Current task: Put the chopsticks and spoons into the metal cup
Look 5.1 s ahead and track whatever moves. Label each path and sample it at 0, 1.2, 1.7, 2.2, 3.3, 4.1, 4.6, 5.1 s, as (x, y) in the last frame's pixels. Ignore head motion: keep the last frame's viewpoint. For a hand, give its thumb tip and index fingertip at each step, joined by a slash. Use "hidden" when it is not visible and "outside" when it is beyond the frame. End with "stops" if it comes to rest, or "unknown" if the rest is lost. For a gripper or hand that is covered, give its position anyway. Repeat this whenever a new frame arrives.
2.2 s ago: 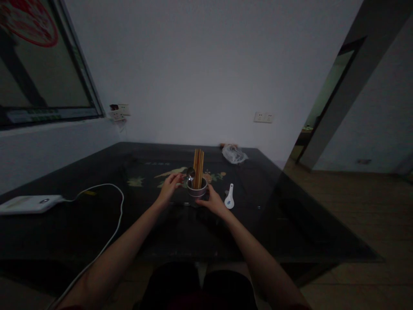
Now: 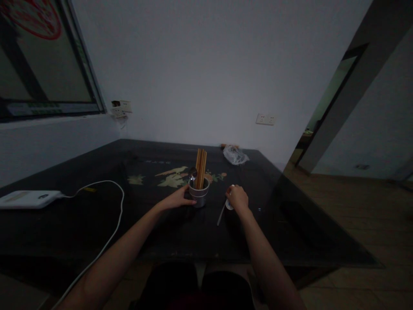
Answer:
metal spoon: (223, 211) (222, 211) (222, 212) (225, 211) (228, 167) (207, 172) stops
right hand: (227, 194)/(228, 194) (223, 197)/(227, 194) (225, 197)/(228, 196) (225, 195)/(226, 197) (233, 162)/(232, 165) (205, 174)/(207, 173) (206, 174)/(206, 176) (210, 174)/(210, 169)

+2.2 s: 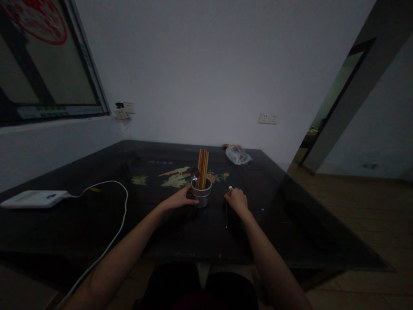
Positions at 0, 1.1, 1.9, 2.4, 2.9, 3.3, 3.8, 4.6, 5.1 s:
metal spoon: (227, 211) (230, 167) (209, 172) stops
left hand: (199, 202)/(199, 188) (202, 202)/(200, 183) (201, 202)/(201, 184) (201, 202)/(202, 185) (201, 202)/(201, 184) (201, 202)/(201, 183) (201, 202)/(201, 183) (185, 175)/(185, 172) (175, 174)/(179, 176)
right hand: (228, 195)/(228, 198) (235, 162)/(234, 165) (207, 174)/(209, 173) (208, 174)/(208, 176) (212, 174)/(212, 169) (221, 174)/(223, 165) (242, 184)/(240, 180) (240, 187)/(236, 185) (239, 189)/(235, 187)

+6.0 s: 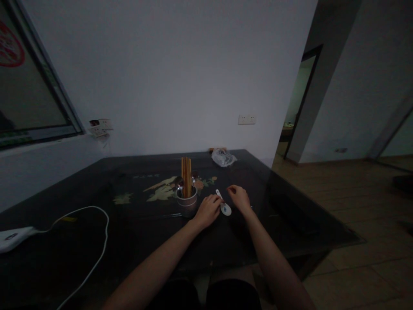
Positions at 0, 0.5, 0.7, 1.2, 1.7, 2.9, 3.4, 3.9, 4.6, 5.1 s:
white ceramic soup spoon: (223, 204) (224, 204) (225, 204) (227, 204) (229, 208) (185, 173) (182, 176) (187, 180) (188, 185) (190, 186)
left hand: (219, 208)/(226, 203) (223, 211)/(226, 206) (224, 211)/(226, 207) (224, 210)/(226, 206) (226, 210)/(225, 209) (182, 176)/(181, 173) (181, 178)/(178, 175) (186, 184)/(183, 180) (187, 186)/(187, 184) (188, 188)/(189, 186)
right hand: (230, 189)/(226, 190) (230, 190)/(228, 190) (231, 189)/(228, 190) (232, 189)/(229, 190) (233, 188)/(230, 189) (206, 199)/(206, 188) (188, 210)/(193, 186) (184, 209)/(191, 190) stops

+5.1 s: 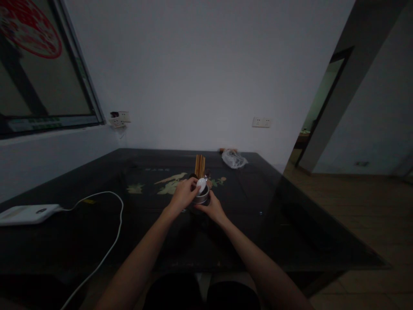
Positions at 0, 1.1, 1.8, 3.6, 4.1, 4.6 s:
metal cup: (202, 197) (199, 199) (199, 199) (217, 198) (243, 197) (247, 197)
metal spoon: (192, 181) (192, 181) (193, 180) (211, 180) (238, 179) (243, 178)
metal spoon: (208, 177) (208, 177) (208, 179) (223, 178) (251, 178) (256, 178)
white ceramic soup spoon: (201, 185) (202, 190) (202, 191) (219, 189) (246, 189) (251, 189)
bunch of wooden chopsticks: (201, 168) (201, 168) (199, 170) (217, 170) (246, 170) (252, 170)
left hand: (200, 187)/(201, 185) (184, 188)/(185, 184) (187, 189)/(193, 188) (210, 200)/(213, 191) (238, 202)/(235, 190) (240, 207)/(240, 192)

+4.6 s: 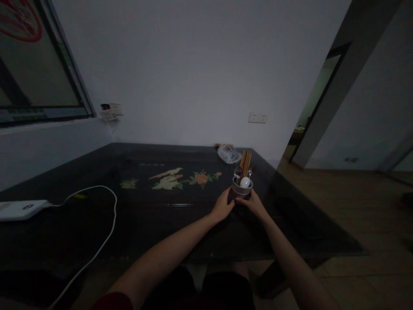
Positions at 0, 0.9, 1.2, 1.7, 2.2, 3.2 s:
right hand: (236, 198)/(242, 186) (236, 199)/(242, 186) (237, 199)/(242, 186) (237, 199)/(243, 186) (238, 201)/(243, 187) (204, 198)/(209, 210)

